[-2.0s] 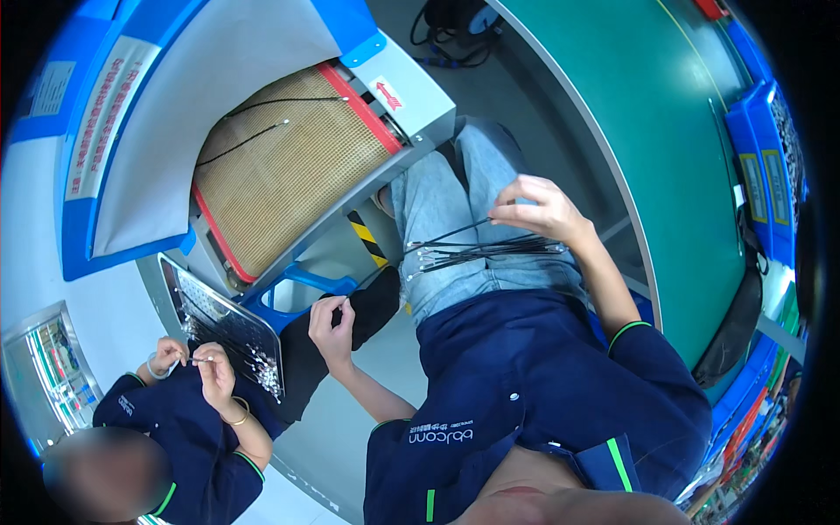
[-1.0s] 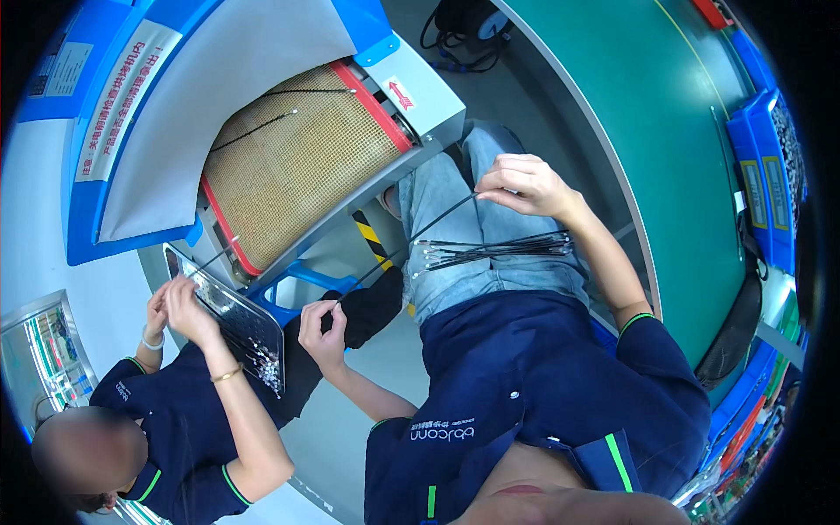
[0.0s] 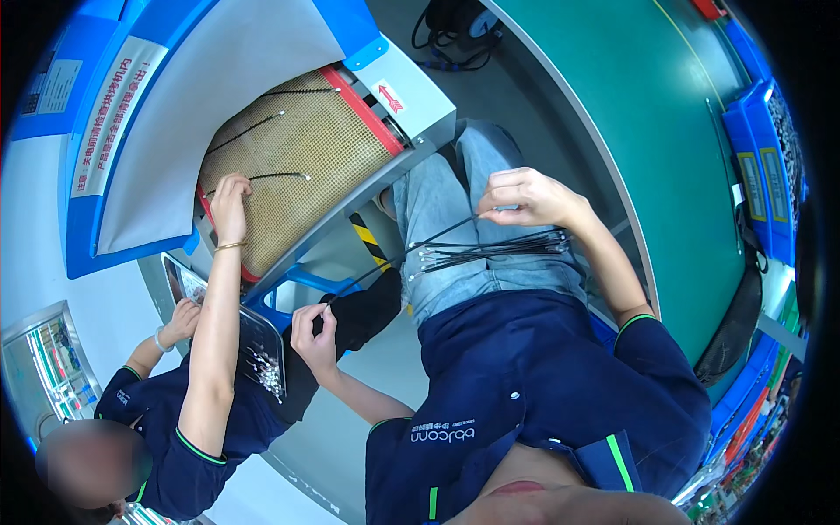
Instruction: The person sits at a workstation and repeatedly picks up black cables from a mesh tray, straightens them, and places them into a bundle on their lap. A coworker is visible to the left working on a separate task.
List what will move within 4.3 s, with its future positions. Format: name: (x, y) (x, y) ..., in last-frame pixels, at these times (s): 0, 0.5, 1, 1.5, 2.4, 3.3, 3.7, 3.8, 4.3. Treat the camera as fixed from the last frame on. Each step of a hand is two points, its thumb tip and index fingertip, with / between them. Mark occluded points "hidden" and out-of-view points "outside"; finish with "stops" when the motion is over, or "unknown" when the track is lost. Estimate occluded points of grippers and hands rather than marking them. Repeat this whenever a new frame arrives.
black cable with metal ends: (404, 252) (330, 192) (283, 145) (302, 132) stops
bundle of black cables: (493, 248) (493, 248) (493, 248) (493, 248) (471, 252) stops
left hand: (323, 312)/(319, 312) (280, 223)/(275, 220) (252, 162)/(245, 155) (367, 229)/(354, 213) (416, 265)/(413, 252) (407, 253)/(405, 241) (433, 261)/(433, 249) (438, 260)/(437, 247) (436, 252)/(431, 246)
right hand: (483, 219)/(481, 215) (453, 181)/(452, 174) (381, 160)/(379, 151) (491, 240)/(492, 229) (492, 248)/(493, 242) (490, 246)/(491, 240) (468, 247)/(462, 238) (462, 251)/(455, 244) (459, 245)/(455, 239)

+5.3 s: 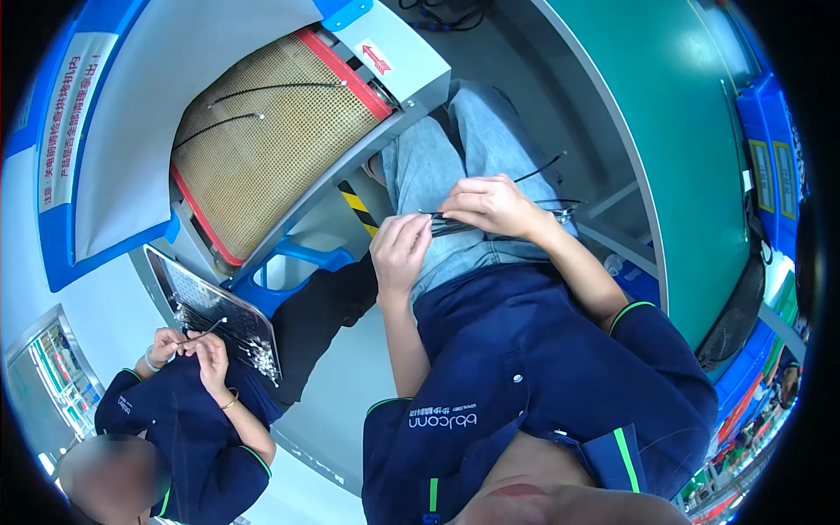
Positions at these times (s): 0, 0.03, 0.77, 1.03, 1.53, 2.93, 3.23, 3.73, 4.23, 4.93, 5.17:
black cable with metal ends: (491, 190) (490, 190) (413, 212) (400, 211) (407, 212) (367, 163) (347, 103) (291, 114) (278, 98) stops
left hand: (427, 224)/(424, 218) (426, 225)/(423, 218) (354, 252)/(349, 249) (341, 260)/(336, 257) (332, 266)/(327, 263) (289, 191)/(284, 187) (259, 109)/(254, 105) (230, 122)/(227, 120) (249, 108)/(244, 98) (487, 218)/(501, 216) (483, 224)/(500, 218)
right hand: (451, 217)/(447, 209) (451, 217)/(447, 209) (500, 179)/(498, 172) (499, 168)/(493, 159) (497, 176)/(495, 165) (486, 153)/(492, 146) (460, 129)/(466, 123) (372, 126)/(373, 117) (394, 141)/(390, 129) (478, 219)/(472, 224) (477, 220)/(471, 227)

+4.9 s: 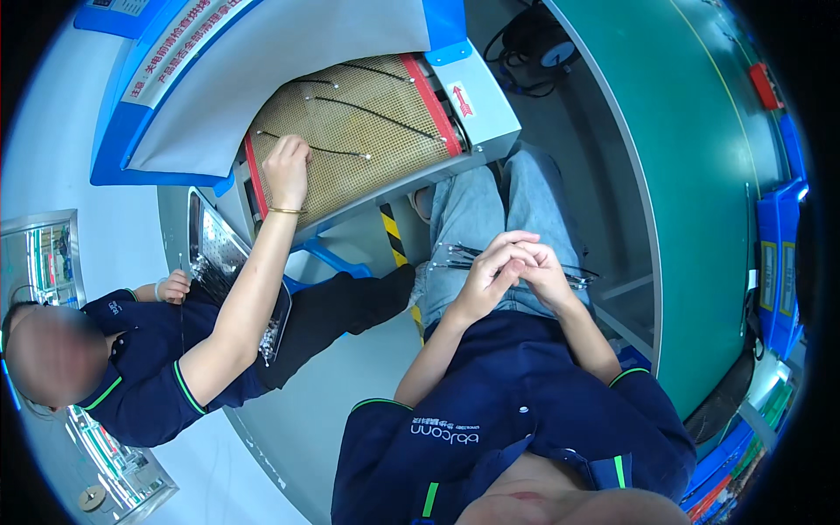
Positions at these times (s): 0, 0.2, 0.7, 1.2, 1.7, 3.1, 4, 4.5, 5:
black cable with metal ends: hidden hidden hidden hidden hidden (508, 265) (502, 255) (485, 281) (490, 274)
bundle of black cables: (505, 266) (505, 266) (505, 266) (500, 267) (501, 264) (528, 263) (513, 262) (496, 286) (499, 269)
left hand: (520, 260)/(530, 264) (517, 263)/(530, 265) (461, 248)/(468, 238) (436, 250)/(436, 234) (442, 259)/(446, 253) (455, 271)/(457, 264) (461, 253)/(459, 250) (460, 286)/(458, 282) (463, 276)/(462, 274)
right hand: (511, 261)/(504, 265) (510, 262)/(503, 266) (520, 251)/(521, 251) (517, 267)/(518, 261) (519, 267)/(518, 261) (486, 273)/(485, 262) (523, 269)/(523, 254) (508, 288)/(504, 277) (512, 280)/(508, 273)

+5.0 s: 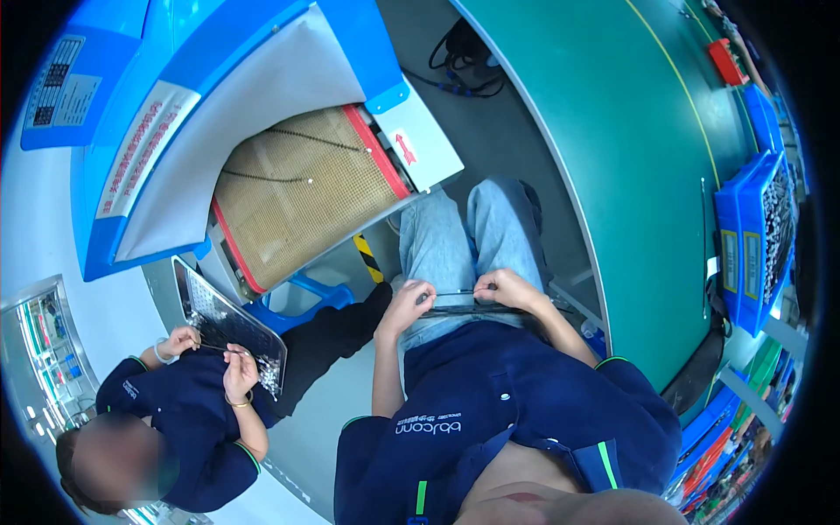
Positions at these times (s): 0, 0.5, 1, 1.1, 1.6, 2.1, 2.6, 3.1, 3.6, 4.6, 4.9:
black cable with metal ends: (457, 291) (445, 287) (406, 286) (404, 284) (404, 282) (401, 282) (376, 230) (331, 163) (334, 156) stops
bundle of black cables: (466, 310) (466, 310) (466, 310) (466, 310) (466, 310) (466, 310) (466, 310) (466, 310) (466, 310) (461, 288) (469, 292)
left hand: (433, 297)/(431, 294) (392, 291)/(389, 287) (360, 301)/(356, 297) (351, 303)/(347, 299) (340, 306)/(335, 302) (339, 305)/(335, 300) (315, 224)/(311, 220) (292, 145)/(289, 139) (333, 241)/(325, 228) (423, 279)/(417, 261) (442, 283)/(438, 265)
right hand: (477, 294)/(473, 287) (466, 277)/(462, 267) (466, 259)/(464, 251) (479, 250)/(478, 242) (484, 246)/(487, 241) (484, 247)/(488, 242) (464, 231)/(468, 224) (404, 196)/(409, 188) (469, 263)/(470, 254) (477, 279)/(478, 273) (471, 279)/(470, 271)

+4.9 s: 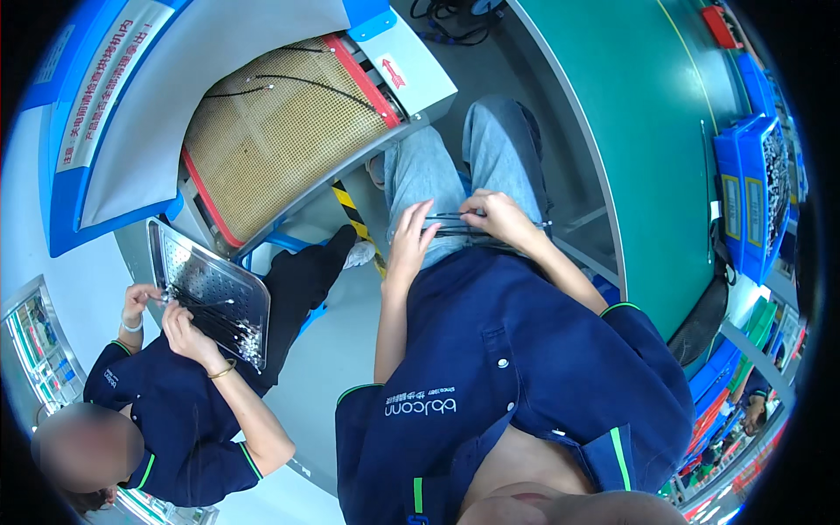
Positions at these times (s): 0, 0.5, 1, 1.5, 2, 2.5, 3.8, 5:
black cable with metal ends: (470, 214) (481, 196) (495, 189) (484, 196) (482, 195) (482, 195) (427, 190) (407, 177)
left hand: (435, 224)/(429, 205) (428, 220)/(426, 211) (430, 216)/(428, 207) (424, 222)/(420, 216) (425, 222)/(420, 213) (425, 221)/(423, 214) (345, 234)/(341, 231) (315, 218)/(312, 214)
right hand: (466, 217)/(464, 210) (460, 209)/(459, 201) (460, 209)/(459, 202) (459, 209)/(457, 202) (459, 209)/(458, 202) (458, 209)/(456, 203) (499, 176)/(497, 163) (486, 174)/(486, 166)

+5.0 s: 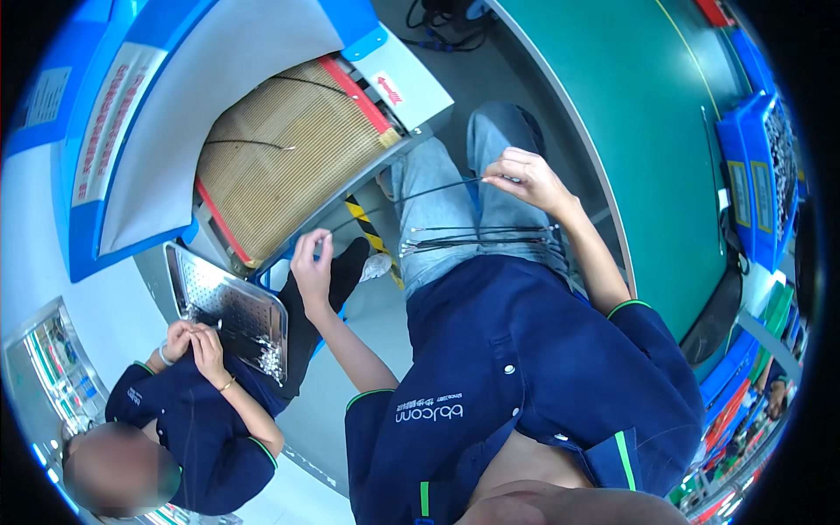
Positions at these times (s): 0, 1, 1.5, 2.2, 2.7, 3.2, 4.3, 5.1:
black cable with metal ends: (404, 198) (306, 130) (301, 119) stops
black cable with metal ends: hidden hidden hidden (463, 216) (487, 211) (484, 202) (481, 200) (425, 203)
left hand: (325, 241)/(321, 238) (256, 133)/(248, 122) (410, 233)/(398, 217) (411, 233)/(403, 214) (427, 227)/(428, 220) (436, 228)/(432, 221) (426, 228)/(424, 222) (360, 246)/(357, 243)
right hand: (484, 184)/(483, 176) (405, 164)/(404, 154) (477, 235)/(477, 227) (476, 220)/(476, 216) (455, 224)/(448, 214) (451, 225)/(446, 217) (449, 219)/(447, 212) (490, 189)/(486, 178)

